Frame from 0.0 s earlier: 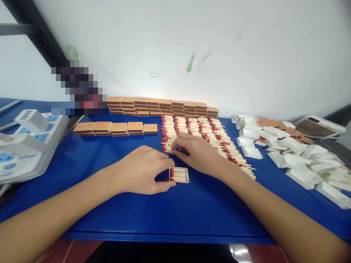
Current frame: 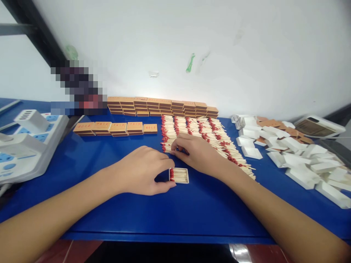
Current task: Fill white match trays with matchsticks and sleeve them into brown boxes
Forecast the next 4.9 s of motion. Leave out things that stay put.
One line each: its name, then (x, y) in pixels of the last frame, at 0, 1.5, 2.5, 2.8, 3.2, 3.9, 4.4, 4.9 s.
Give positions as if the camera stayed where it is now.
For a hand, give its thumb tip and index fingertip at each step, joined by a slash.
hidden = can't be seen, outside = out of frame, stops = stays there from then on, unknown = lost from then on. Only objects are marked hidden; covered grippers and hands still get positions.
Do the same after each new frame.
white match tray: (179, 175) (177, 168) (176, 163) stops
red-tipped matchstick: hidden (178, 150) (187, 156) (189, 156) (188, 157) (180, 152) (173, 160) hidden
left hand: (172, 181)/(166, 174) (172, 174)/(166, 168) (171, 169)/(166, 163) (170, 170)/(166, 163) (170, 170)/(166, 162) (169, 169)/(164, 162) (169, 169)/(158, 165) (170, 169)/(161, 164)
right hand: (173, 150)/(175, 153) (182, 150)/(184, 152) (191, 151)/(195, 155) (193, 152)/(192, 155) (192, 153)/(192, 159) (185, 153)/(187, 154) (177, 163)/(178, 165) (178, 160)/(178, 162)

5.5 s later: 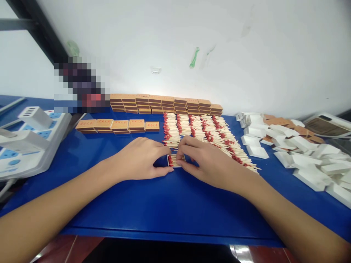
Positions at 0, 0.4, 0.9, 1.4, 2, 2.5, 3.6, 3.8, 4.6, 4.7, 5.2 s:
red-tipped matchstick: (179, 149) (179, 149) (179, 149) (178, 149) (179, 150) (176, 160) (175, 159) (175, 159) hidden hidden hidden
right hand: (180, 160)/(179, 162) (180, 161)/(179, 163) (185, 148)/(184, 150) (185, 147)/(187, 151) (187, 150)/(189, 153) (184, 162)/(188, 167) (179, 160)/(176, 163) (179, 160)/(177, 162) (178, 163)/(180, 166) stops

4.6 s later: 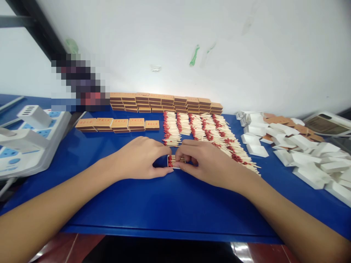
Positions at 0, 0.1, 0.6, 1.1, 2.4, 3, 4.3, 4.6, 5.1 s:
white match tray: (175, 161) (175, 162) (175, 162) (175, 162) (179, 159) (181, 160) (189, 149) (189, 148) (193, 138)
brown matchbox sleeve: (217, 106) (217, 106) (217, 106) (217, 106) (216, 104) (185, 142) (169, 138) (172, 141) (175, 138)
left hand: (171, 168)/(163, 162) (170, 168)/(163, 162) (170, 168)/(163, 163) (170, 168)/(164, 161) (176, 168)/(172, 155) (174, 150)/(173, 133) (164, 146)/(165, 133) (166, 148)/(169, 135) (168, 147)/(168, 133)
right hand: (178, 162)/(180, 164) (178, 162)/(181, 165) (178, 161)/(181, 164) (180, 159)/(181, 162) (214, 104)/(223, 107) (184, 142)/(193, 149) (193, 157)/(191, 148) (193, 154)/(188, 143) (195, 145)/(192, 132)

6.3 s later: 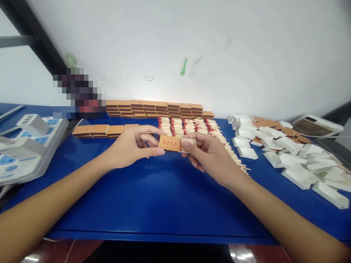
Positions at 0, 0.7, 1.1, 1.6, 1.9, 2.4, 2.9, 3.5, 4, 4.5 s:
brown matchbox sleeve: (169, 144) (175, 151) (174, 156) (175, 150) (151, 126) (145, 128) stops
white match tray: (241, 142) (241, 142) (241, 142) (241, 142) (241, 142) (241, 142) (241, 142) (238, 140) (176, 163) (178, 167)
left hand: (165, 154)/(165, 136) (173, 167)/(172, 147) (176, 174)/(174, 154) (176, 164)/(175, 149) (152, 134)/(150, 121) (146, 134)/(144, 125) (155, 140)/(159, 141) (156, 143)/(154, 144) (164, 177)/(165, 149) (176, 185)/(173, 162)
right hand: (180, 142)/(179, 144) (184, 145)/(171, 140) (181, 150)/(166, 141) (185, 139)/(166, 137) (191, 136)/(175, 131) (198, 131)/(178, 136) (222, 105)/(223, 113) (230, 141)/(238, 146) (189, 167)/(189, 172) (207, 153)/(206, 153)

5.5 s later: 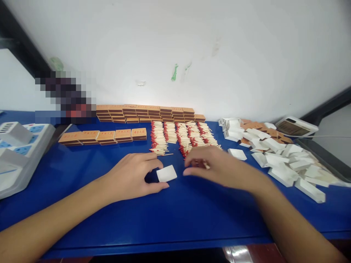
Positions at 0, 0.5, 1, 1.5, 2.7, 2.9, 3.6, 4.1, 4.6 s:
small bunch of matchsticks: hidden (209, 175) (198, 172) (175, 165) (165, 170) stops
left hand: (166, 183)/(161, 173) (163, 183)/(160, 172) (161, 182)/(159, 171) (159, 178)/(157, 169) stops
right hand: (185, 172)/(190, 173) (210, 177)/(214, 178) (204, 176)/(210, 178) (186, 169)/(186, 169) (177, 170)/(176, 173) (174, 171)/(171, 174) (166, 173)/(167, 173) (169, 170)/(173, 172) (177, 162)/(174, 165)

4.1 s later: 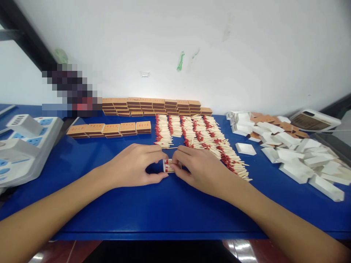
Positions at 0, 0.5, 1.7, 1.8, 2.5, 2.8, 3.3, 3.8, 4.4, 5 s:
white match tray: (169, 166) (171, 163) (173, 151) (171, 155) (178, 164) (176, 167) (173, 167) (175, 158) (173, 163) (173, 164)
small bunch of matchsticks: (170, 166) (171, 164) (172, 154) (170, 157) (177, 167) (176, 170) (173, 170) (174, 161) (173, 167) (173, 167)
red-tipped matchstick: hidden hidden (191, 162) (191, 154) (201, 146) (193, 153) (175, 167) hidden hidden hidden
left hand: (165, 171)/(166, 164) (164, 170)/(166, 160) (164, 160)/(168, 147) (163, 161)/(168, 150) (170, 172)/(171, 160) (167, 174)/(171, 163) (166, 173)/(169, 164) (167, 167)/(169, 154) (166, 171)/(166, 162) (166, 171)/(166, 162)
right hand: (173, 163)/(177, 166) (182, 155)/(179, 159) (197, 162)/(202, 167) (197, 155)/(200, 159) (204, 145)/(204, 148) (194, 156)/(192, 158) (178, 167)/(182, 171) (195, 144)/(197, 148) (221, 162)/(221, 163) (218, 165)/(219, 169)

